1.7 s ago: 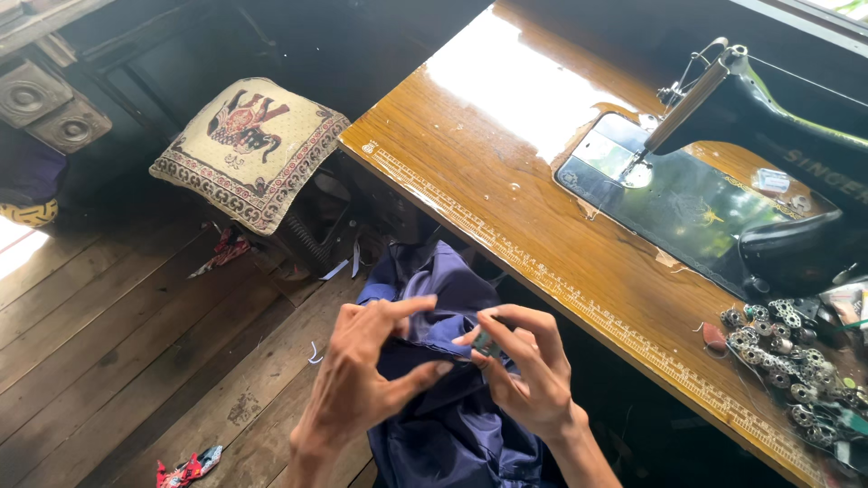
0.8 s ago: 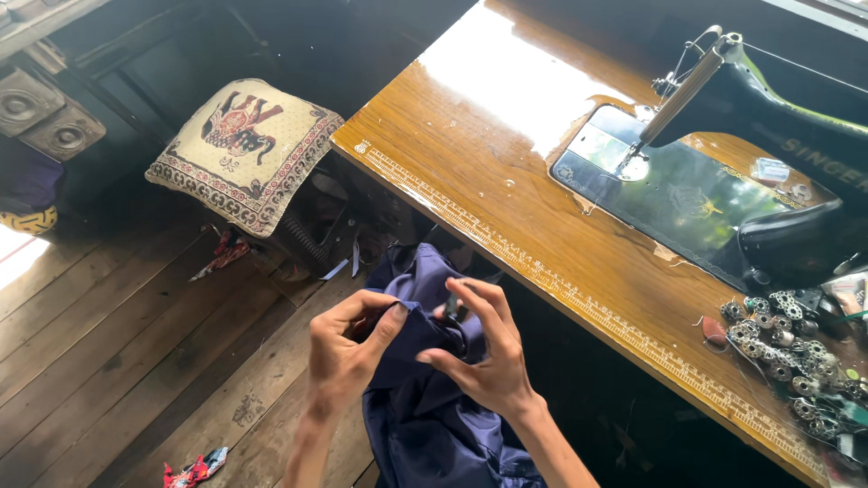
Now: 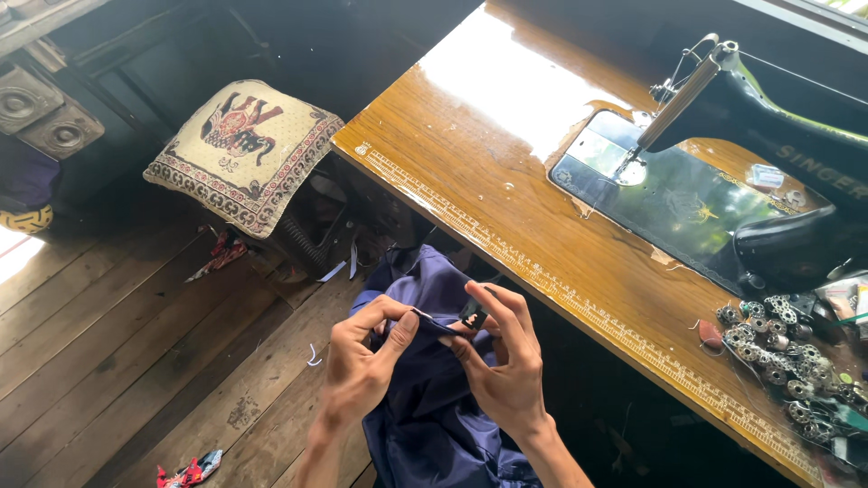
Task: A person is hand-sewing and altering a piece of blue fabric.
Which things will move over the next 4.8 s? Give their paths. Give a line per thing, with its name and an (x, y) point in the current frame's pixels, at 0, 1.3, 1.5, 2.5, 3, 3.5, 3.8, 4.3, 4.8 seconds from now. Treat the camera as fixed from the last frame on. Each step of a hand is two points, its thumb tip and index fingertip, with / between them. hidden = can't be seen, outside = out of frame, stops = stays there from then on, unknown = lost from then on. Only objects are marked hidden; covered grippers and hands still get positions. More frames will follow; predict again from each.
blue satin-lined garment: (434, 373) (434, 380) (439, 371) (438, 389) (453, 393) (439, 393) (442, 401) (461, 415) (454, 416)
small razor blade: (473, 314) (502, 302) (571, 333) (525, 441) (577, 448) (587, 448) (593, 448) (603, 448) (598, 457)
left hand: (415, 315)/(419, 330) (406, 327)/(413, 297) (393, 335)/(395, 327) (412, 361)/(412, 333) (414, 352)/(423, 353) (449, 434)/(457, 440) (415, 400)/(419, 402) (407, 391)/(394, 384) (388, 407)/(392, 422)
right hand: (445, 339)/(470, 289) (461, 337)/(502, 274) (523, 362)/(578, 305) (503, 450)/(510, 411) (549, 451)/(566, 417) (487, 443)/(505, 434) (500, 454)/(496, 454) (566, 447)/(602, 422) (588, 480)/(577, 430)

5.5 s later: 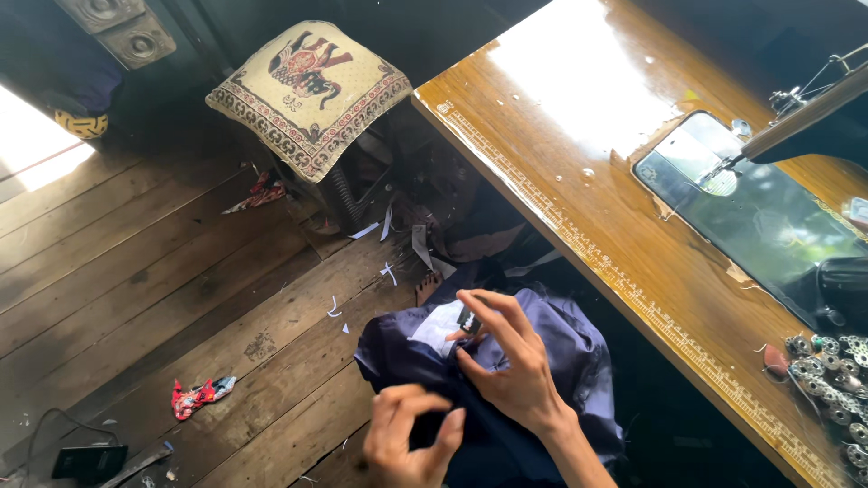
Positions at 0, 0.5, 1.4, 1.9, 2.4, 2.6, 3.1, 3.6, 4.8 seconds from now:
small razor blade: (469, 320) (491, 303) (477, 332) (472, 305) hidden hidden hidden hidden (479, 395)
left hand: (447, 407)/(438, 399) (444, 372)/(450, 379) (450, 378)/(441, 381) (443, 379)/(441, 380) (438, 400)/(440, 399) (448, 403)/(449, 403) (442, 402)/(446, 410) (448, 405)/(454, 411) (446, 406)/(449, 430)
right hand: (458, 345)/(456, 300) (473, 334)/(489, 274) (453, 365)/(466, 304) (486, 329)/(460, 285) (466, 336)/(447, 340) (454, 349)/(453, 345) (478, 371)/(456, 380) (488, 386)/(470, 389) (497, 390)/(477, 401)

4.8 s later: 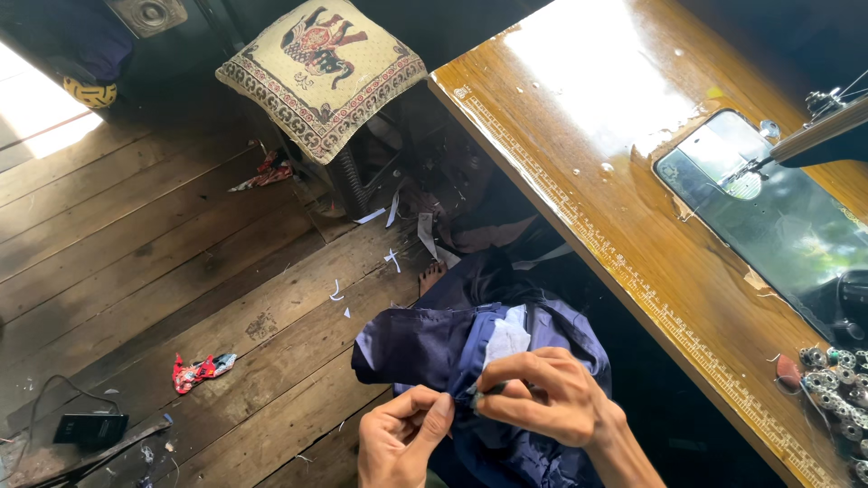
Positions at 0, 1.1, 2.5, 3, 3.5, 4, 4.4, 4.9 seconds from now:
small razor blade: (487, 392) (499, 396) (490, 398) (495, 395) (488, 379) (480, 377) (501, 360) (500, 350)
left hand: (451, 400)/(452, 425) (456, 403)/(458, 426) (466, 407)/(468, 421) (462, 409)/(462, 427) (453, 384)/(446, 389) (439, 396)/(443, 398) (447, 395)/(458, 403) (474, 409)/(464, 407)
right hand: (506, 388)/(485, 398) (513, 384)/(493, 398) (500, 383)/(490, 412) (505, 393)/(486, 402) (499, 373)/(486, 384) (495, 370)/(483, 380) (514, 355)/(507, 364) (514, 335)/(505, 343)

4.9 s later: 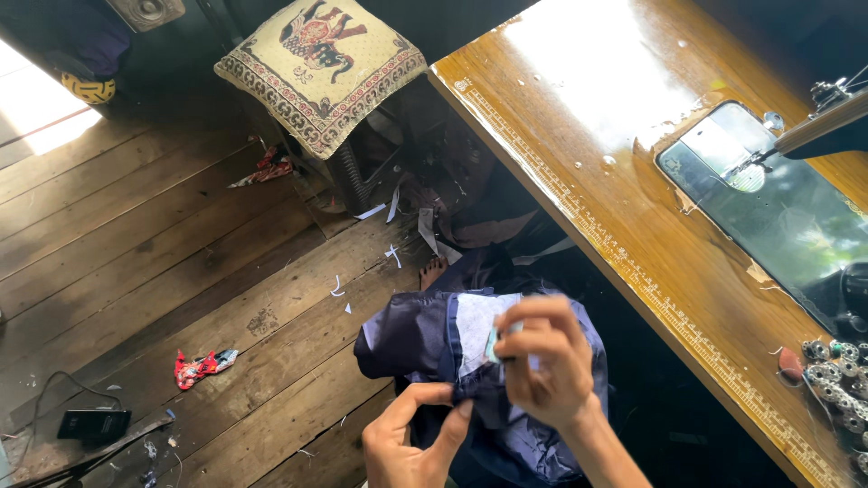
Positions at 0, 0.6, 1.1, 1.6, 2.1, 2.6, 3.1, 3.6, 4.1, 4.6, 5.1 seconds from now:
blue satin-lined garment: (481, 382) (476, 391) outside outside (540, 466) (509, 428) (531, 360) (543, 332) (571, 328) (562, 335) (564, 326)
small razor blade: (496, 346) (588, 334) outside outside outside (750, 461) (677, 308) (687, 375) (702, 383) (695, 381) (690, 366)
left hand: (471, 405)/(461, 403) (481, 402)/(476, 402) outside outside outside outside (548, 399)/(544, 405) (602, 409)/(590, 397) (620, 426)/(607, 418) (593, 414)/(584, 410) (590, 390)/(582, 384)
right hand: (511, 331)/(502, 339) (569, 325)/(575, 355) outside outside outside (754, 474)/(757, 481) (673, 305)/(666, 306) (680, 378)/(688, 384) (703, 378)/(710, 387) (702, 376)/(694, 379) (693, 359)/(694, 371)

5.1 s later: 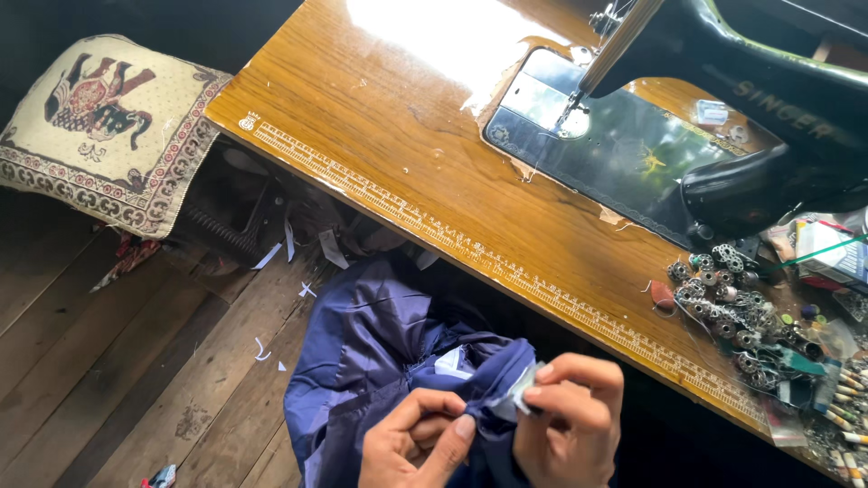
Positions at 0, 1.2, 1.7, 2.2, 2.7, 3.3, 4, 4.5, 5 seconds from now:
blue satin-lined garment: (414, 373) (400, 411) (393, 418) (388, 409) (394, 406) (400, 410) (397, 407) (395, 405) (380, 415)
small razor blade: (529, 389) (500, 411) (494, 408) (478, 404) (485, 396) (482, 448) (480, 448) (473, 433) (420, 310)
left hand: (473, 419)/(466, 413) (469, 435)/(468, 426) (459, 420)/(456, 420) (456, 415)/(460, 419) (478, 446)/(469, 442) (464, 434)/(462, 446) (466, 440)/(465, 462) (452, 438)/(452, 456) (398, 425)/(422, 431)
right hand: (528, 382)/(536, 391) (490, 421)/(496, 416) (506, 405)/(487, 423) (506, 397)/(478, 414) (509, 388)/(490, 405) (501, 446)/(488, 456) (482, 447)/(488, 460) (480, 431)/(475, 434) (436, 310)/(428, 312)

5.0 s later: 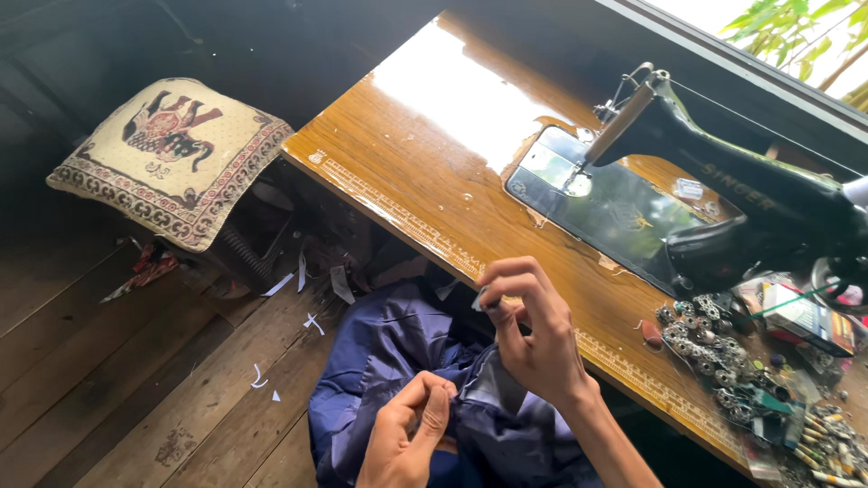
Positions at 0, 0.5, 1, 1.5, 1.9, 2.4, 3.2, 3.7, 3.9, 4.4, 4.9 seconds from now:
small razor blade: (483, 300) (442, 286) (535, 373) (508, 397) (496, 406) (495, 411) (499, 415) (536, 384) (519, 389) (515, 410) (518, 419)
left hand: (452, 397)/(464, 412) (471, 408)/(463, 384) (475, 402)/(468, 396) (478, 407)/(477, 420) (476, 400)/(473, 422) (483, 407)/(481, 432) (485, 408)/(482, 435) (481, 415)/(475, 427) (474, 412)/(478, 418) (483, 421)/(480, 436) (495, 431)/(491, 444)
right hand: (495, 300)/(489, 301) (452, 286)/(445, 285) (526, 380)/(527, 378) (532, 386)/(516, 398) (526, 389)/(500, 408) (516, 400)/(500, 426) (512, 415)/(506, 418) (535, 379)/(538, 389) (526, 388)/(520, 390) (529, 417)/(508, 423) (531, 414)/(516, 437)

